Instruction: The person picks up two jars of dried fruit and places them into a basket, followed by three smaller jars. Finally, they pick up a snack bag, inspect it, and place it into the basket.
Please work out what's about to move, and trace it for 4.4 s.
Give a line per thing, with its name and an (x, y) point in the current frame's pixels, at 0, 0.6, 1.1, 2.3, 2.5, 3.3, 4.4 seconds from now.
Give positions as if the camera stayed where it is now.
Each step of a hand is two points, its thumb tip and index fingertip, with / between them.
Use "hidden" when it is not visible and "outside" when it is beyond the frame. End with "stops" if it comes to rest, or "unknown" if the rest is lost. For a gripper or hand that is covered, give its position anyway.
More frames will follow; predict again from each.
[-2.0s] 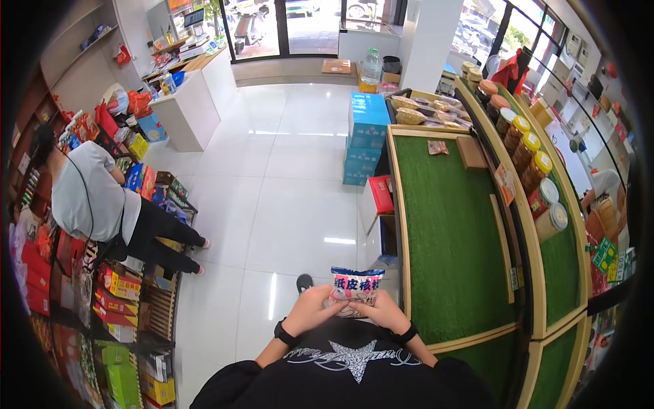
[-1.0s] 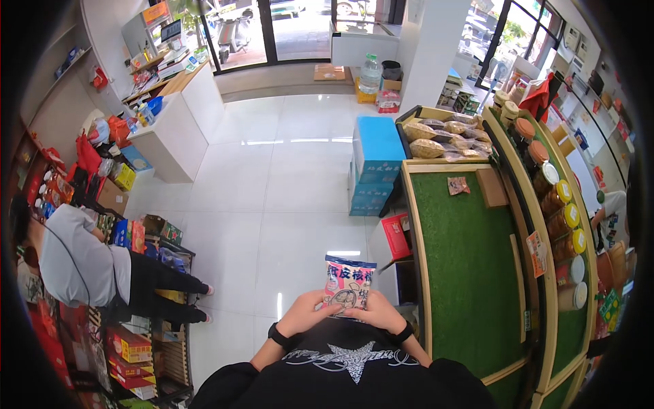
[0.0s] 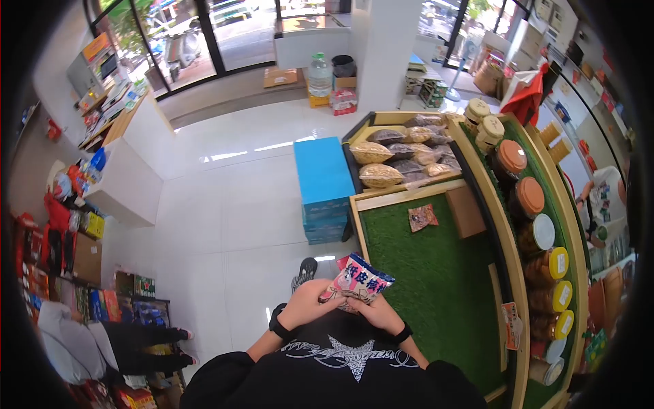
pink and blue walnut snack bag: (359, 282) (397, 213) (396, 222) (407, 221) (407, 221) (407, 221) hidden
left hand: (342, 301)/(341, 289) (375, 218)/(376, 213) (379, 216)/(381, 218) (380, 220)/(383, 219) (359, 230)/(360, 233) (361, 408)/(365, 408) outside
right hand: (349, 301)/(344, 290) (383, 226)/(385, 224) (387, 238)/(382, 240) (386, 260)/(384, 258) (378, 287)/(377, 283) outside outside

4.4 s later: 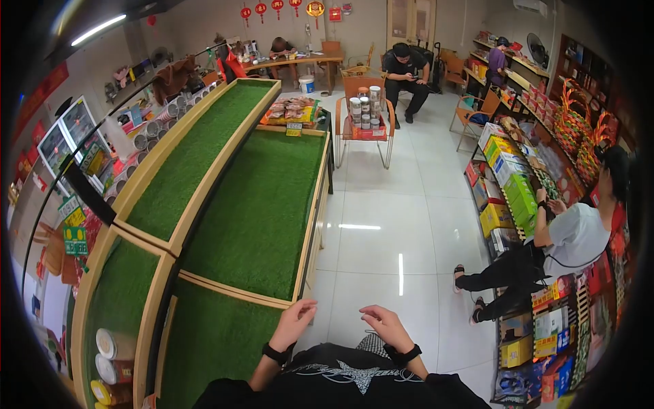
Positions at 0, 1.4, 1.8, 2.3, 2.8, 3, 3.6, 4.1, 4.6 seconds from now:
left hand: (314, 311)/(315, 304) (382, 155)/(382, 154) (359, 120)/(361, 120) (354, 114)/(354, 115) (369, 97)/(368, 98) (366, 97)/(365, 98) (331, 82)/(330, 82) (314, 90)/(312, 91) (301, 116)/(301, 121)
right hand: (366, 317)/(363, 312) (423, 163)/(420, 164) (394, 128)/(392, 128) (382, 116)/(380, 117) (390, 102)/(389, 102) (387, 102)/(385, 103) (350, 84)/(348, 84) (329, 86)/(328, 88) (311, 103)/(310, 106)

